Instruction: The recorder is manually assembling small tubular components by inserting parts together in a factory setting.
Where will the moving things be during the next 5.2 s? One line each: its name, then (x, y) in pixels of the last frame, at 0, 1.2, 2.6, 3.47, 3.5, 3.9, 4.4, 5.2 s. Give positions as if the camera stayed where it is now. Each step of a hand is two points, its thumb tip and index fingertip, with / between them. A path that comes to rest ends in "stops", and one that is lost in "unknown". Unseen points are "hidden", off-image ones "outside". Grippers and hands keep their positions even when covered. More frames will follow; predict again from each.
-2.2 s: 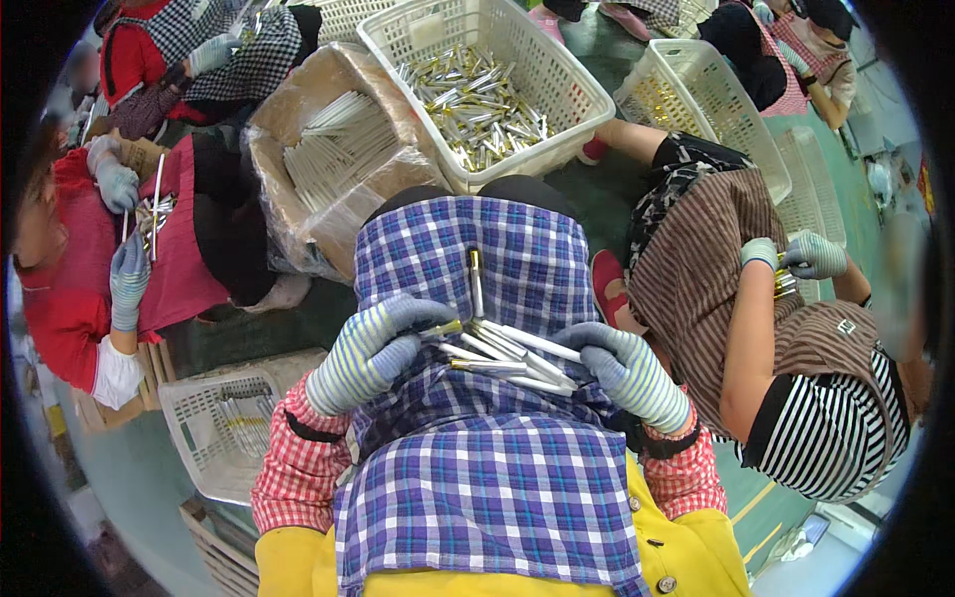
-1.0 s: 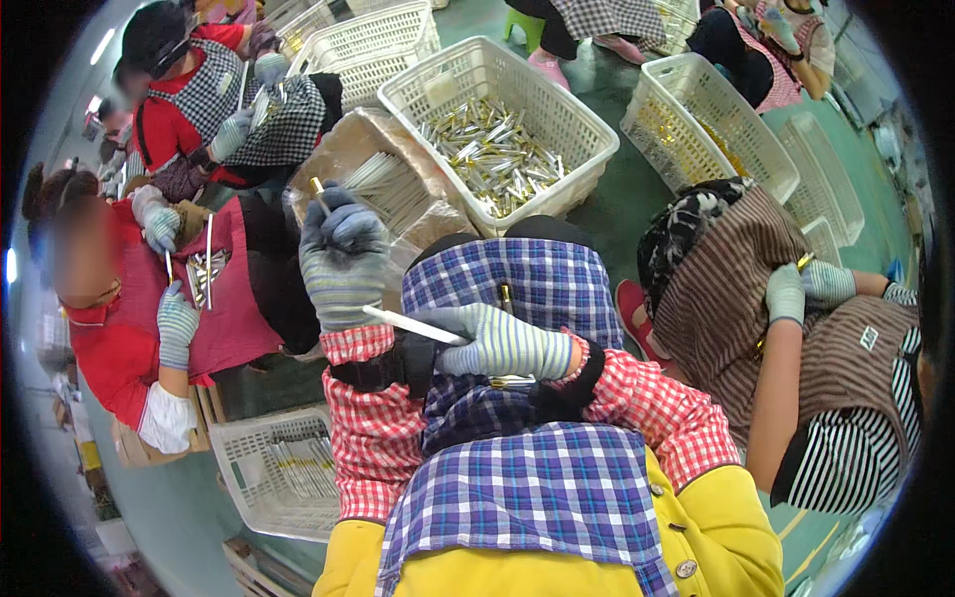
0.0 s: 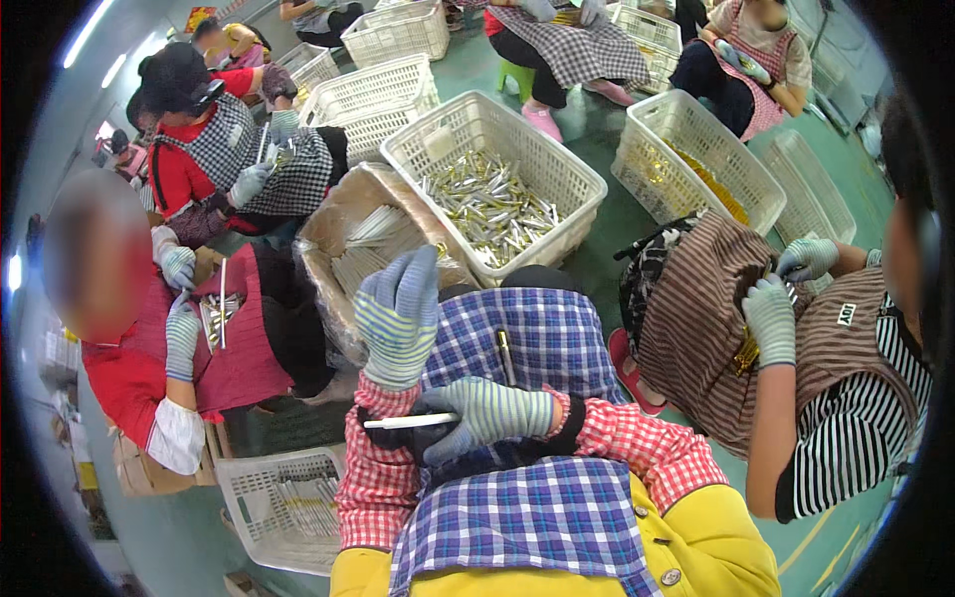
white tube: (412, 421) (407, 353) (411, 348) (509, 380) (510, 381) (517, 404) (523, 415) (603, 380)
silver pen tip with gold band: (437, 254) hidden (549, 303) (439, 398) (444, 399) (461, 417) (468, 425) (543, 352)
left hand: (429, 275)/(423, 250) (458, 286)/(466, 262) (517, 290)/(551, 251) (441, 405)/(444, 381) (445, 406)/(449, 382) (463, 422)/(473, 405) (477, 433)/(483, 418) (480, 356)/(492, 349)
right hand: (432, 464)/(413, 424) (406, 409)/(402, 390) (477, 419)/(445, 391) (541, 387)/(535, 377) (541, 389)/(535, 379) (548, 407)/(543, 395) (553, 420)/(549, 407) (587, 398)/(594, 393)

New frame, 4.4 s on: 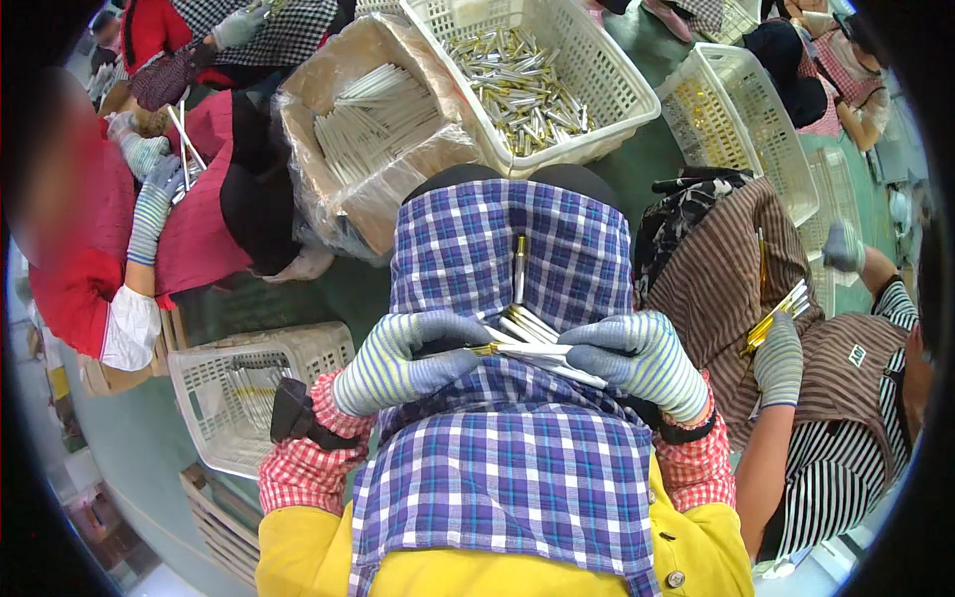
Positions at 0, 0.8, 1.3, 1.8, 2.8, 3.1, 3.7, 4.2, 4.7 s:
white tube: (537, 349) (630, 325) (587, 350) (618, 327) (649, 300) (641, 304) (588, 361) (584, 377) (654, 326)
silver pen tip with gold band: (467, 351) (570, 272) (532, 312) (684, 220) (664, 239) (632, 240) (515, 330) (509, 347) (659, 250)
silver pen tip with gold band: (519, 269) (519, 269) (519, 269) (543, 301) (441, 284) (441, 341) (450, 362) (471, 380) (597, 267)
white tube: hidden hidden hidden hidden (541, 281) (547, 319) (519, 365) (525, 380) (634, 322)
left hand: (477, 364)/(488, 344) (503, 264)/(514, 256) (540, 302)/(535, 281) (532, 334)/(555, 307) (479, 302)/(498, 260) (468, 351)/(492, 311) (465, 379)/(473, 357) (486, 391)/(491, 371) (494, 325)/(526, 312)
right hand: (573, 365)/(569, 345) (610, 342)/(615, 336) (583, 370)/(562, 341) (591, 326)/(561, 311) (590, 309)/(580, 298) (592, 326)/(586, 312) (560, 370)/(554, 353) (560, 388)/(545, 364) (610, 338)/(604, 327)

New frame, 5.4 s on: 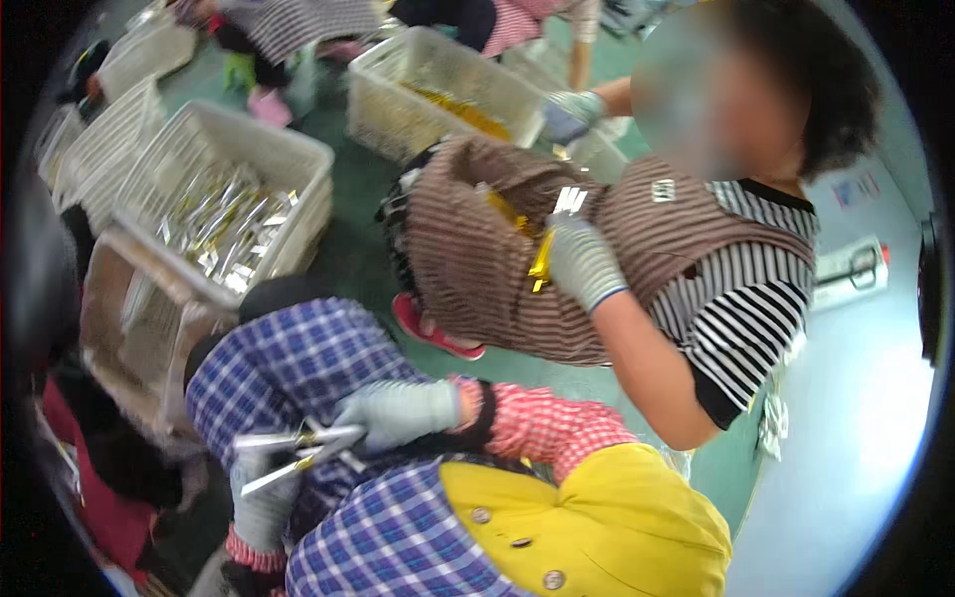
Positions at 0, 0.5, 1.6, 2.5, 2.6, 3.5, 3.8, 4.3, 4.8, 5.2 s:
white tube: (340, 434) hidden (373, 383) (401, 413) (405, 417) (410, 392) (381, 403) (435, 324) (421, 335) (419, 387)
silver pen tip with gold band: (275, 442) (218, 432) (315, 384) (330, 446) (347, 439) (340, 388) (309, 392) (390, 264) (380, 271) (373, 362)
silver pen tip with gold band: (281, 472) hidden (296, 412) hidden hidden hidden hidden (361, 273) (352, 277) (344, 386)
white tube: (339, 446) hidden (359, 392) hidden hidden hidden hidden (420, 324) (406, 333) (405, 394)
silver pen tip with gold band: hidden hidden (250, 445) hidden hidden hidden hidden (349, 289) (334, 297) (320, 367)
white tube: hidden hidden (335, 419) hidden hidden hidden hidden (409, 331) (397, 342) hidden
white tube: hidden hidden hidden hidden hidden hidden hidden (360, 393) (350, 409) (352, 434)
silver pen tip with gold band: hidden hidden hidden hidden hidden hidden hidden (294, 459) (277, 447) (286, 464)
left hand: (303, 455)/(295, 441) (259, 456)/(247, 448) (258, 448)/(247, 438) (322, 469)/(310, 454) (336, 462)/(327, 444) (339, 451)/(340, 416) (314, 439)/(310, 419) (296, 466)/(287, 451) (262, 454)/(260, 442) (293, 468)/(289, 453)
right hand: (358, 453)/(345, 449) (307, 438)/(292, 422) (356, 415)/(346, 403) (398, 438)/(378, 427) (403, 437)/(378, 428) (411, 422)/(410, 391) (385, 431)/(386, 403) (412, 367)/(410, 351) (400, 374)/(402, 361) (396, 424)/(383, 406)

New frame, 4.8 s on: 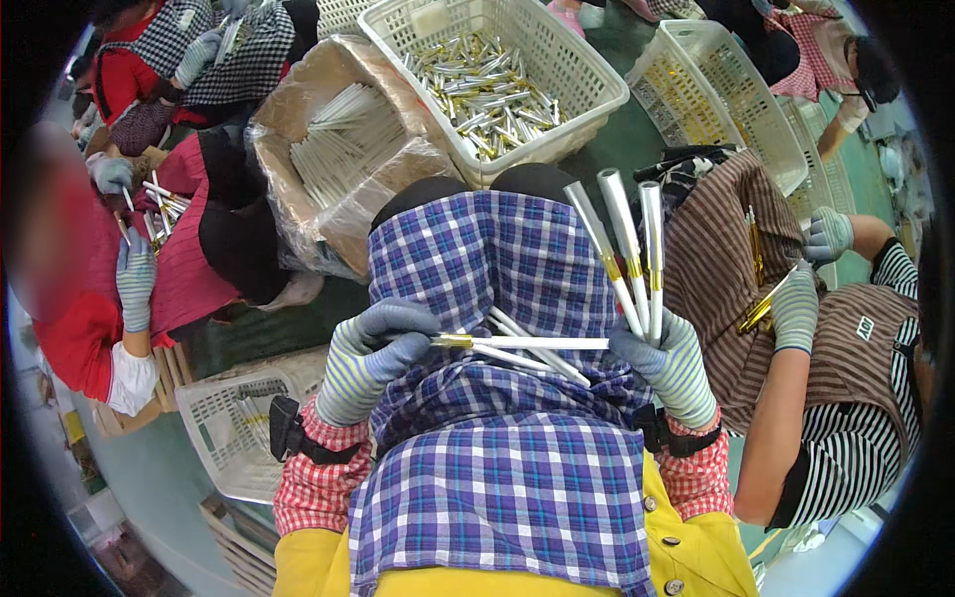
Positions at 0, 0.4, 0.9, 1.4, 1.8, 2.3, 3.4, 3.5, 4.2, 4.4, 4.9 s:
white tube: (655, 316) (621, 361) (612, 389) (605, 377) hidden hidden hidden hidden hidden hidden hidden
silver pen tip with gold band: (652, 234) (592, 313) (556, 376) (561, 341) hidden hidden hidden hidden hidden hidden hidden
silver pen tip with gold band: (621, 222) (550, 318) hidden hidden hidden hidden hidden hidden hidden hidden hidden
white tube: (642, 306) (604, 359) hidden hidden hidden hidden hidden hidden hidden hidden hidden
silver pen tip with gold band: (592, 230) (536, 286) hidden hidden hidden hidden hidden hidden hidden hidden hidden
white tube: (542, 343) (527, 367) (548, 398) (549, 382) hidden hidden hidden hidden hidden hidden hidden
silver pen tip with gold band: (449, 342) (442, 361) (476, 398) (479, 379) hidden hidden hidden hidden hidden hidden hidden
bunch of assembled white and silver pens: hidden hidden hidden hidden (510, 239) (388, 283) (307, 425) (313, 431) hidden hidden hidden
left hand: (428, 341)/(431, 327) (449, 370)/(451, 351) (487, 409)/(493, 390) (497, 394)/(501, 370) (543, 332)/(556, 279) (503, 241)/(523, 250) (324, 457)/(319, 461) (327, 443)/(320, 447) (292, 388)/(279, 390) (336, 248)/(327, 247) (477, 158)/(496, 149)
right hand: (615, 340)/(621, 328) (579, 383)/(574, 357) (580, 411)/(579, 385) (564, 397)/(565, 378) (520, 360)/(514, 347) (588, 203)/(507, 228) (632, 230)/(611, 239) (617, 229)/(596, 241) (543, 317)/(529, 303) (531, 312)/(515, 308) (586, 271)/(554, 268)

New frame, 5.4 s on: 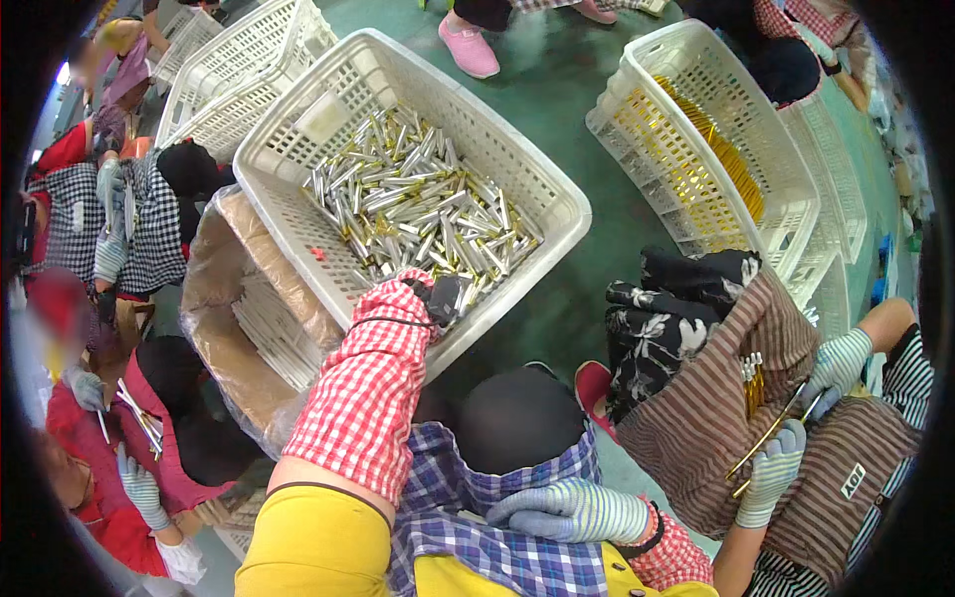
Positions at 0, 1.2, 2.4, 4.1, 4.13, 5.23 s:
handful of silver and gold pen tips: (452, 284) (464, 548) (454, 533) stops
handful of white tubes: hidden hidden (318, 340) (481, 576) (488, 573) (470, 582)
left hand: (432, 295)/(443, 267) (464, 587)/(478, 564) (321, 344)/(319, 351) outside/(473, 557) (463, 596)/(486, 557) (422, 556)/(411, 546)
right hand: (518, 530)/(489, 518) (458, 467)/(464, 446) (435, 508)/(434, 490) (454, 511)/(437, 471) (466, 513)/(449, 479) (457, 545)/(450, 531)

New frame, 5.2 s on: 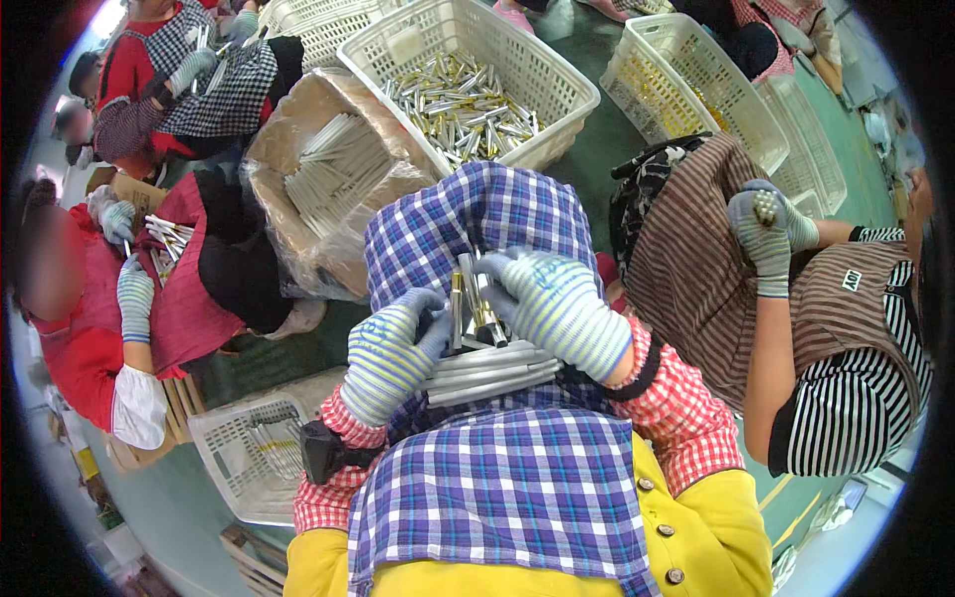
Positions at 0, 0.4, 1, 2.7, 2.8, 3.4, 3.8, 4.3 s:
handful of white tubes: (492, 373) (491, 366) (475, 363) stops
white tube: hidden hidden (419, 358) (471, 380) (473, 383) (490, 348) (638, 291) (589, 323)
silver pen tip with gold band: hidden hidden (434, 304) (541, 363) (544, 368) (574, 303) (669, 226) (609, 273)
left hand: (448, 317)/(437, 307) (467, 367)/(465, 343) (395, 387)/(407, 359) (436, 399)/(447, 370) (438, 404)/(450, 375) (474, 377)/(485, 355) (476, 365)/(477, 340) (502, 341)/(511, 321)
right hand: (492, 287)/(487, 271) (530, 340)/(527, 324) (443, 326)/(451, 299) (537, 374)/(533, 351) (537, 382)/(534, 356) (563, 365)/(542, 291) (612, 276)/(588, 288) (565, 309)/(541, 294)

